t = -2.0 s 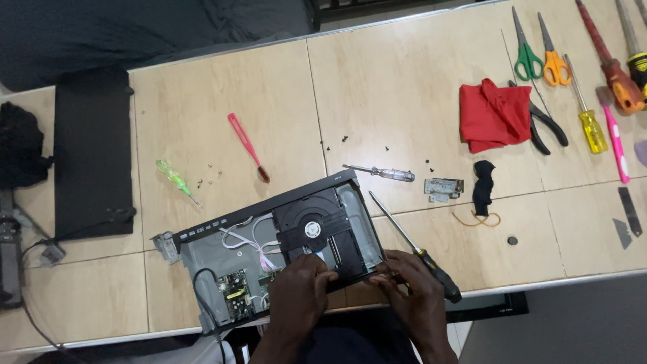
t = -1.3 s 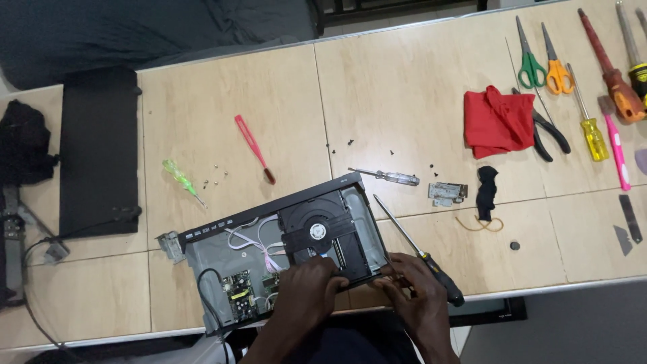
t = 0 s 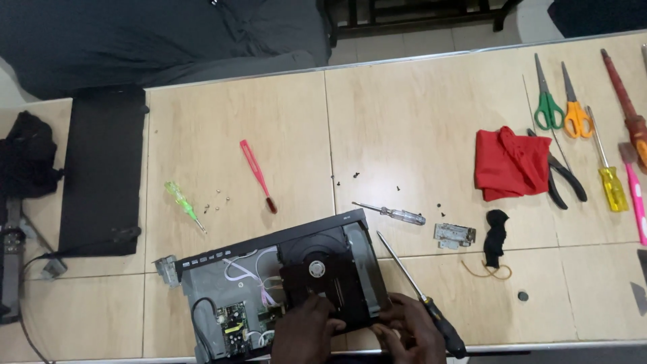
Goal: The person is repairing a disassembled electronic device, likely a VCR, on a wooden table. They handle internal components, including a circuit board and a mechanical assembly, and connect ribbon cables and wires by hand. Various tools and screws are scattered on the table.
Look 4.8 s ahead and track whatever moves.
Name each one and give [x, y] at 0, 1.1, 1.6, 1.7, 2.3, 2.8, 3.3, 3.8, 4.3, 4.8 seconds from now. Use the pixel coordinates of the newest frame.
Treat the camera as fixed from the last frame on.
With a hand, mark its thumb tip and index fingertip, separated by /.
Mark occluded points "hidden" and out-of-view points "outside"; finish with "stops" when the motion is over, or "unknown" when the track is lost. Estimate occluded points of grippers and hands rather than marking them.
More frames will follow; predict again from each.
thin metal pin tool: hidden hidden [399, 308] [397, 306] [386, 324] [382, 323] [335, 325] [286, 328] [289, 331] [316, 335]
orange wire cable with white connector: hidden hidden hidden hidden [263, 308] [261, 314] [256, 326] [255, 321] [255, 325] [250, 325]
left hand: [343, 324]/[329, 316] [349, 325]/[332, 317] [248, 315]/[255, 312] [249, 308]/[249, 297] [260, 308]/[259, 311] [259, 318]/[267, 314] [250, 324]/[255, 325] [249, 326]/[255, 312] [255, 344]/[258, 340] [247, 340]/[250, 339]
right hand: [378, 322]/[386, 294] [377, 325]/[383, 315] [377, 327]/[389, 305] [377, 326]/[385, 312] [363, 332]/[369, 326] [361, 333]/[367, 327] [367, 340]/[376, 321] [261, 336]/[265, 333] [265, 339]/[265, 333] [289, 342]/[294, 330]

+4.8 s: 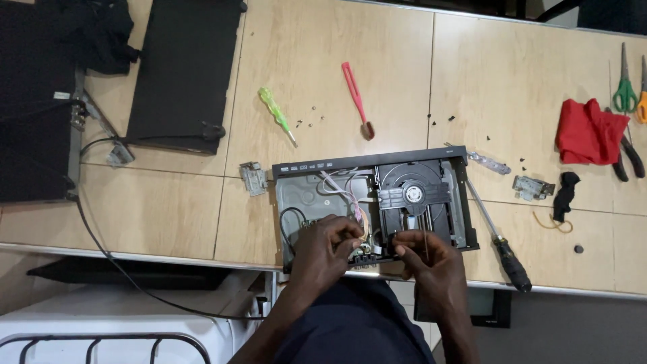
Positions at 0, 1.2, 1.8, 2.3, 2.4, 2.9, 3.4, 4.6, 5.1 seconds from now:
thin metal pin tool: [426, 244] [392, 225] [394, 247] [400, 224] [401, 224] [398, 216] [392, 218] [387, 225] [390, 223]
left hand: [360, 240]/[362, 240] [361, 242]/[366, 235] [370, 232]/[372, 226] [366, 237]/[376, 230] [367, 236]/[373, 230] [368, 241]/[362, 228] [370, 233]/[368, 234] [356, 236]/[357, 226] [357, 229]/[359, 223]
right hand: [397, 249]/[398, 240] [370, 234]/[367, 239] [378, 225]/[386, 243] [376, 227]/[370, 233] [376, 229]/[370, 232] [376, 231]/[369, 233] [372, 228]/[367, 227] [366, 228]/[363, 239] [368, 231]/[365, 233]

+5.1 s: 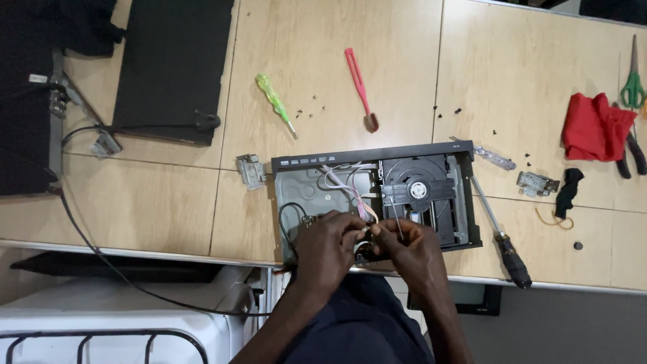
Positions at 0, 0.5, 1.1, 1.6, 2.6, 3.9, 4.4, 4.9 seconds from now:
thin metal pin tool: [396, 221] [387, 216] [383, 223] [384, 223] [384, 217] [374, 218] [356, 222] [385, 208]
left hand: [362, 227]/[363, 220] [362, 234]/[364, 228] [347, 231]/[355, 221] [342, 233]/[348, 221] [347, 239]/[350, 218] [360, 233]/[357, 230] [351, 236]/[350, 216] [341, 229]/[350, 215]
right hand: [373, 230]/[370, 231] [372, 226]/[374, 221] [373, 231]/[373, 221] [376, 234]/[377, 222] [373, 228]/[373, 221] [373, 231]/[366, 219] [372, 228]/[368, 218] [380, 220]/[381, 204]

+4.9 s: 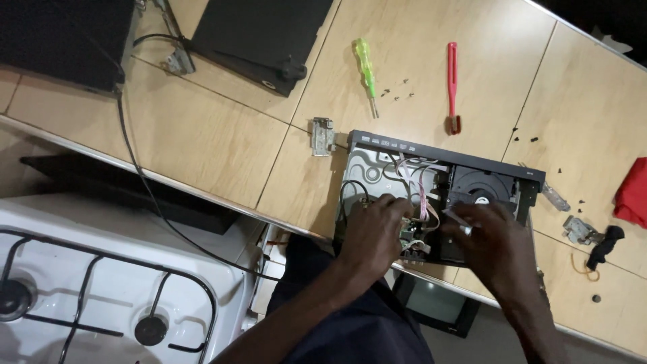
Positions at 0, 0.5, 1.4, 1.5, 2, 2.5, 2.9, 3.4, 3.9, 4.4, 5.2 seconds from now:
thin metal pin tool: [456, 218] [483, 234] [474, 235] [473, 234] [482, 234] [473, 232] [480, 233] [467, 234] [448, 229] [445, 228] [451, 224]
orange wire cable with white connector: [433, 217] [433, 217] [442, 220] [443, 219] [446, 223] [445, 220] [445, 227] [439, 222] [435, 220] [433, 218] [430, 215]
left hand: [399, 225]/[413, 214] [416, 243]/[429, 226] [436, 233]/[436, 229] [433, 231]/[431, 230] [445, 228]/[442, 226] [436, 232]/[439, 228] [440, 231]/[442, 230] [431, 228]/[429, 230] [420, 223]/[428, 222] [405, 227]/[427, 232] [391, 221]/[413, 219]
right hand: [447, 228]/[451, 212] [457, 242]/[457, 235] [444, 233]/[437, 231] [444, 230]/[436, 231] [450, 225]/[445, 228] [444, 224]/[439, 226] [452, 229]/[446, 227] [440, 231]/[434, 232] [437, 234]/[441, 235] [436, 234]/[435, 245] [433, 229]/[429, 239]

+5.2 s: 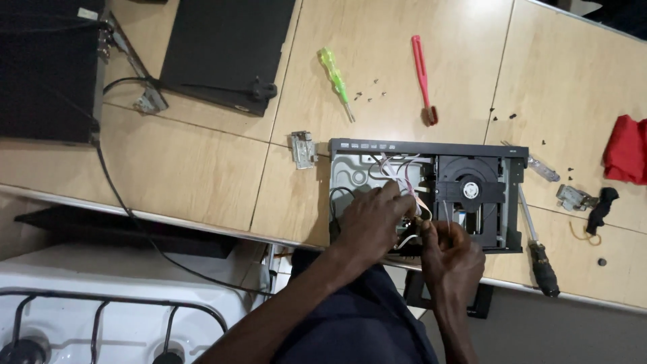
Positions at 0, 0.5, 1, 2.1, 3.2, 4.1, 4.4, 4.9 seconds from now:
thin metal pin tool: [446, 215] [444, 216] [447, 213] [436, 222] [447, 227] [431, 235] stops
left hand: [386, 221]/[407, 216] [385, 232]/[412, 216] [388, 232]/[423, 218] [382, 230]/[410, 215] [425, 219]/[434, 216] [394, 206]/[438, 210] [398, 207]/[433, 208] [405, 211]/[431, 209]
right hand: [429, 223]/[428, 232] [429, 225]/[430, 237] [430, 222]/[429, 235] [423, 224]/[428, 226] [444, 233]/[453, 223] [441, 255]/[437, 238] stops

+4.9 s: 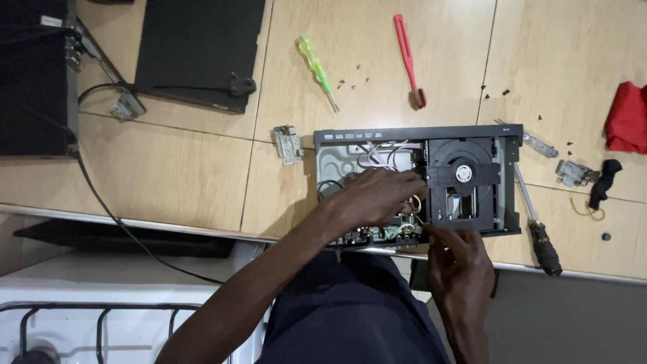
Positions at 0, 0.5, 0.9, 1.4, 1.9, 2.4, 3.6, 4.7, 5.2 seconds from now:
left hand: [395, 202]/[422, 198] [397, 194]/[420, 197] [405, 196]/[422, 198] [405, 196]/[419, 201] [407, 199]/[416, 205] [408, 199]/[418, 202] [410, 193]/[418, 198] [401, 199]/[414, 196] [412, 200]/[411, 207]
right hand: [433, 241]/[427, 225] [432, 242]/[427, 228] [434, 241]/[427, 224] [440, 251]/[427, 225] [418, 248]/[420, 224] [415, 247]/[417, 220] [425, 250]/[423, 228] stops

